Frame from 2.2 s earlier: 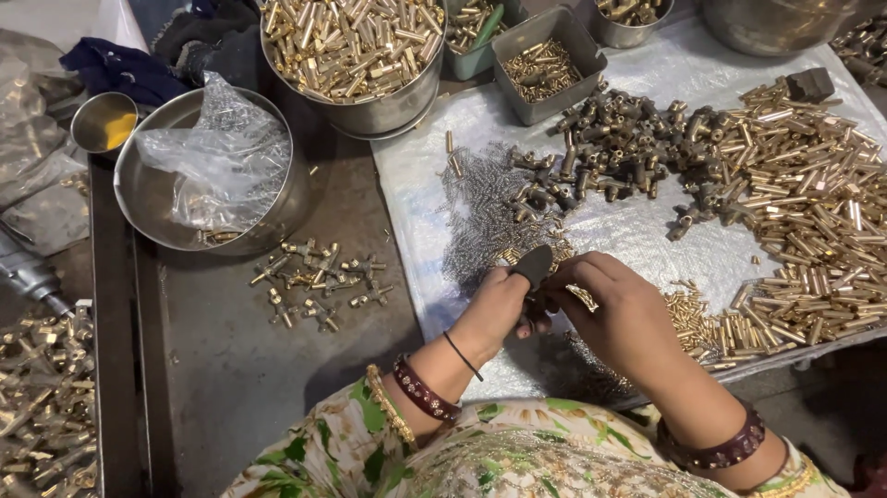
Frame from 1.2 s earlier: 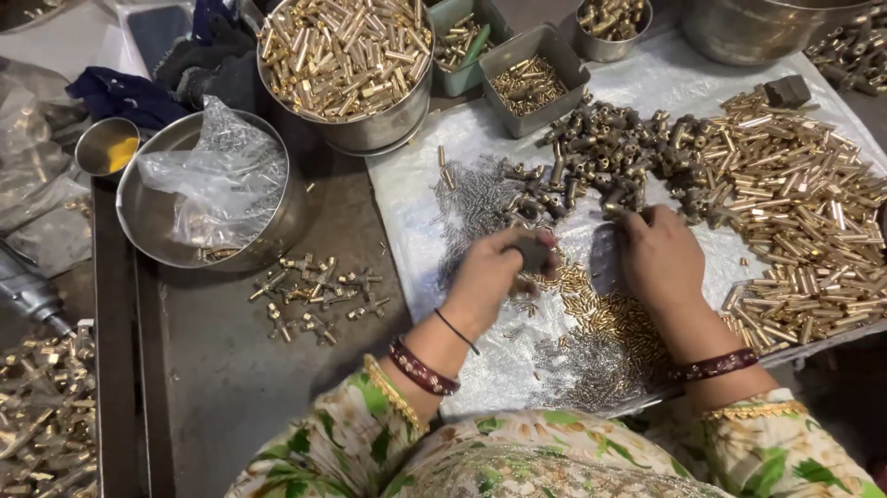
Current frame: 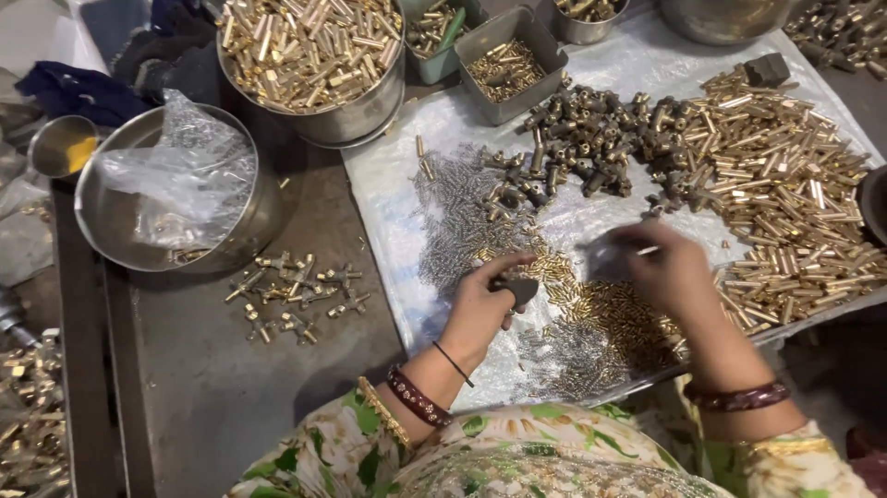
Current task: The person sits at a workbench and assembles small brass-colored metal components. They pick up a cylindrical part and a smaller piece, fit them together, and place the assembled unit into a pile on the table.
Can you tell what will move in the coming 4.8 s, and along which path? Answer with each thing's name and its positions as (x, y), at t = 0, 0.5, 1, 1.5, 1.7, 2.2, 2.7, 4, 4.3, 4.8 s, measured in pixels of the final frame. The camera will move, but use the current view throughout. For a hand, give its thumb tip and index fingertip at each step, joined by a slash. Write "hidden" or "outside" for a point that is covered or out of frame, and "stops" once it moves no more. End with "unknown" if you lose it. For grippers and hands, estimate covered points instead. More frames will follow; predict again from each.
dark brass valve body: (502, 285) (502, 281) (494, 288) (503, 294) (500, 290) (518, 295) (513, 294) (517, 312) (519, 316) (514, 304)
left hand: (522, 291)/(531, 259) (514, 294)/(535, 263) (511, 296)/(530, 271) (519, 301)/(531, 296) (519, 295)/(530, 273) (524, 314)/(530, 282) (526, 311)/(544, 291) (514, 293)/(532, 303) (520, 292)/(536, 311) (510, 267)/(527, 304)
right hand: (632, 245)/(626, 227) (580, 223)/(574, 208) (556, 239)/(555, 225) (548, 248)/(554, 234) (565, 259)/(566, 246) (542, 299)/(539, 284) (702, 279)/(727, 274) (607, 224)/(603, 211) (571, 259)/(570, 247) (562, 269)/(559, 252)

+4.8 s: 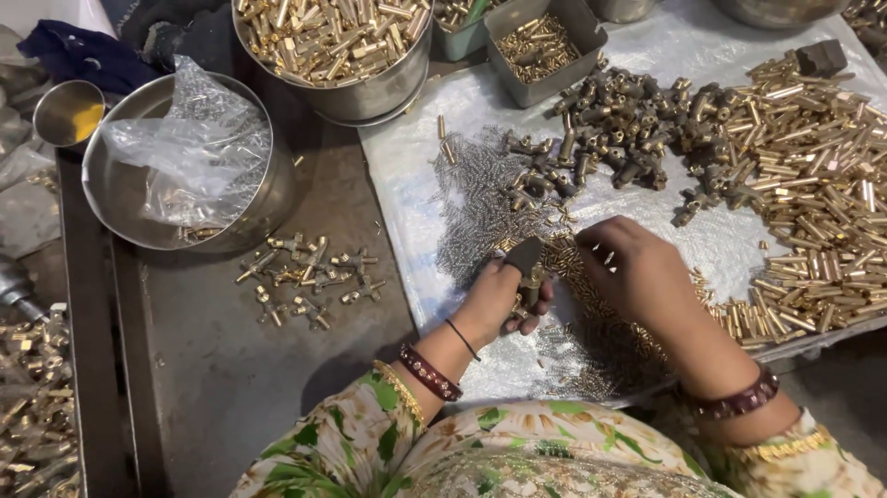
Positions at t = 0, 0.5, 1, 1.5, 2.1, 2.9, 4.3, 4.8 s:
dark brass valve body: (529, 290) (524, 298) (528, 307) (516, 297) (524, 316) hidden hidden hidden
dark brass valve body: (689, 209) (689, 209) (688, 202) hidden hidden (525, 272) (544, 281) (539, 285)
left hand: (528, 253)/(544, 292) (525, 258)/(539, 281) (536, 286)/(552, 299) (528, 260)/(556, 250) (549, 281)/(562, 278) (544, 281)/(559, 271) (544, 296)/(562, 286) (556, 302)/(556, 295)
right hand: (583, 257)/(581, 239) (549, 295)/(547, 278) (668, 201)/(694, 185) (588, 231)/(590, 216) (568, 232)/(577, 220) (590, 261)/(591, 248) (581, 277)/(578, 267) (567, 275)/(557, 268)

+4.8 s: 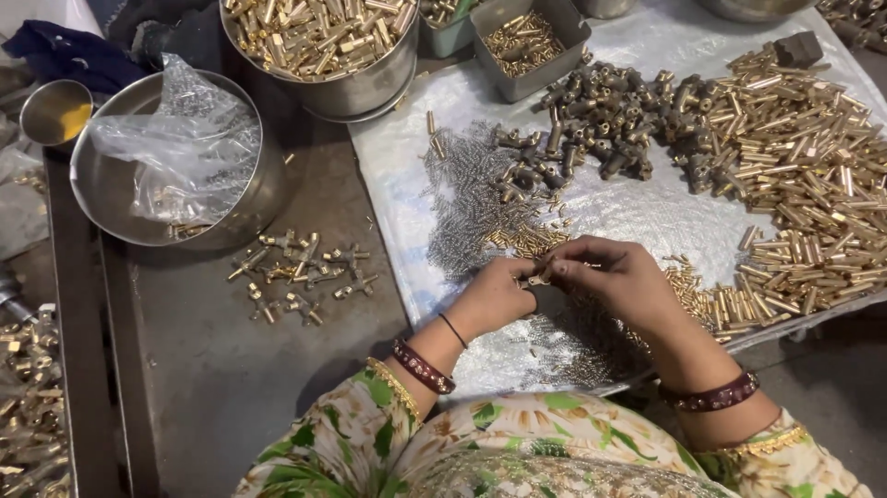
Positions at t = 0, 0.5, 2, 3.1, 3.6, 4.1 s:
dark brass valve body: hidden (512, 294) (497, 294) (318, 216) stops
left hand: (551, 296)/(550, 289) (528, 260)/(543, 280) (498, 253)/(519, 256) (498, 277)/(505, 251) (516, 295)/(530, 270) (525, 295)/(553, 269)
right hand: (561, 268)/(551, 261) (581, 223)/(578, 212) (525, 275)/(535, 252) (544, 263)/(548, 246) (532, 273)/(531, 261) (635, 157)/(648, 140)

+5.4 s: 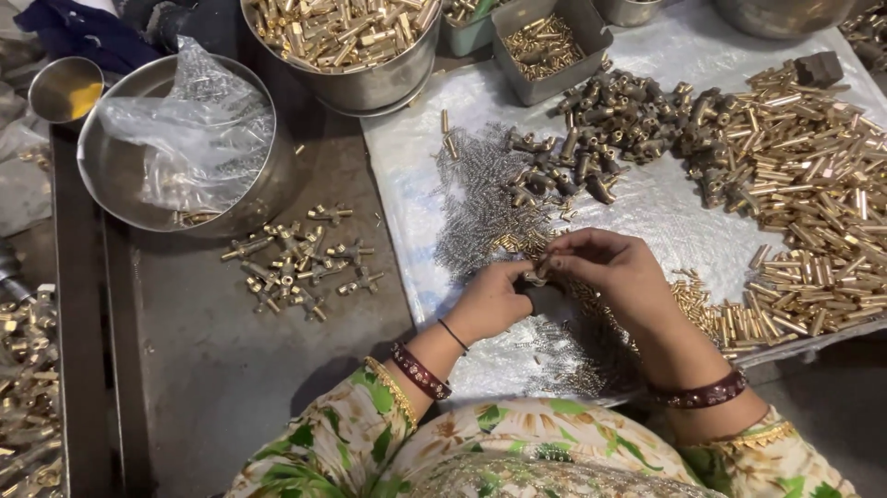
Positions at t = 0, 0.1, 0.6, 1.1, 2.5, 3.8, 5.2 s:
dark brass valve body: (534, 278) (535, 280) (535, 276) (534, 277) (520, 278) (512, 277) hidden
dark brass valve body: (600, 188) (600, 188) (600, 188) (600, 188) (600, 188) (603, 187) (528, 272)
left hand: (540, 301)/(554, 281) (543, 302)/(554, 284) (543, 301)/(556, 285) (537, 301)/(550, 291) (521, 243)/(536, 283) (504, 234)/(537, 282) (530, 300)/(540, 293)
right hand: (562, 263)/(556, 250) (560, 266)/(557, 256) (550, 263)/(552, 248) (551, 264)/(544, 257) (571, 230)/(571, 218) (596, 200)/(612, 174) (551, 264)/(547, 261)

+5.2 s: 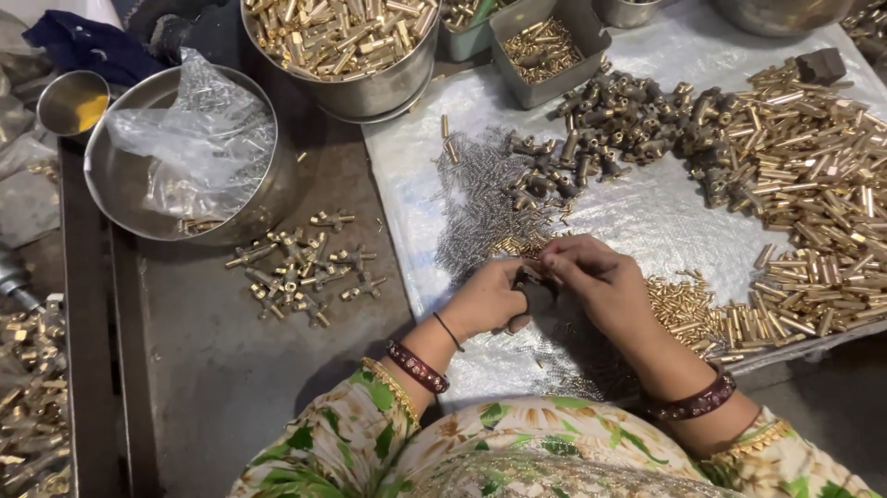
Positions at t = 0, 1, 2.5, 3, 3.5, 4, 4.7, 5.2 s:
dark brass valve body: (531, 273) (516, 257) (546, 280) (548, 282) (551, 289) (537, 305) (531, 302) (513, 296)
brass tube: hidden (767, 268) (575, 274) (571, 277) (562, 275) hidden hidden hidden
left hand: (534, 301)/(544, 294) (507, 257)/(550, 267) (555, 303)/(567, 280) (557, 298)/(569, 284) (554, 313)/(563, 301) (549, 274)/(558, 298) (541, 262)/(551, 287) (513, 250)/(532, 273)
right hand: (554, 264)/(550, 261) (775, 280)/(790, 273) (595, 278)/(584, 263) (590, 286)/(582, 267) (581, 272)/(568, 260) (582, 262)/(576, 226) (565, 231)/(573, 223) (548, 287)/(542, 268)

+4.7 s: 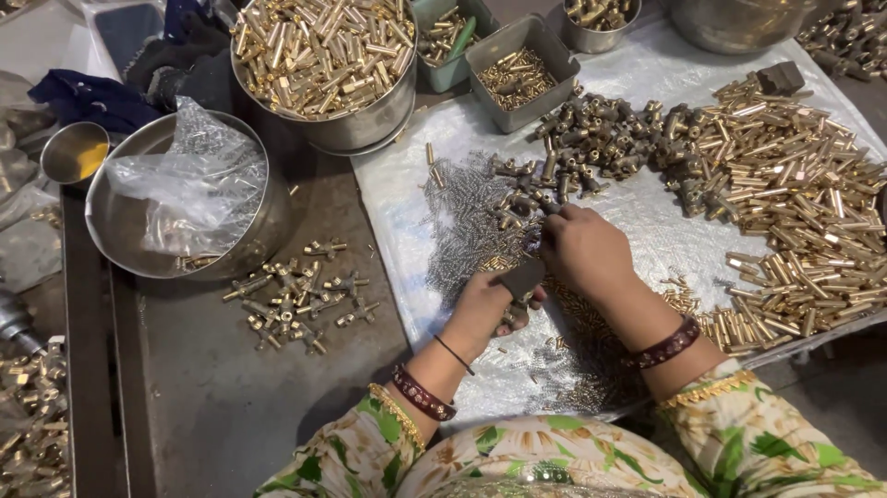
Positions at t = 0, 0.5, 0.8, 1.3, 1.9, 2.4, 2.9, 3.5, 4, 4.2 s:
dark brass valve body: (516, 313) (499, 308) (505, 313) (505, 325) (515, 331) hidden hidden hidden hidden hidden
dark brass valve body: hidden (542, 202) (542, 202) (542, 203) (542, 205) (536, 250) (522, 287) (528, 288) (532, 289) (535, 292)
left hand: (523, 274)/(534, 297) (497, 263)/(516, 284) (504, 273)/(519, 282) (526, 292)/(539, 294) (538, 289)/(546, 273) (540, 305)/(550, 294) (531, 308)/(545, 284) (537, 303)/(556, 293) (531, 309)/(549, 285) (532, 313)/(543, 300)
right hand: (544, 243)/(552, 234) (528, 297)/(521, 279) (527, 298)/(530, 282) (557, 201)/(557, 191) (545, 213)/(549, 214) (541, 255)/(544, 243) (543, 283)/(542, 271) (755, 259)/(766, 252) (558, 277)/(550, 264) (554, 271)/(551, 267)

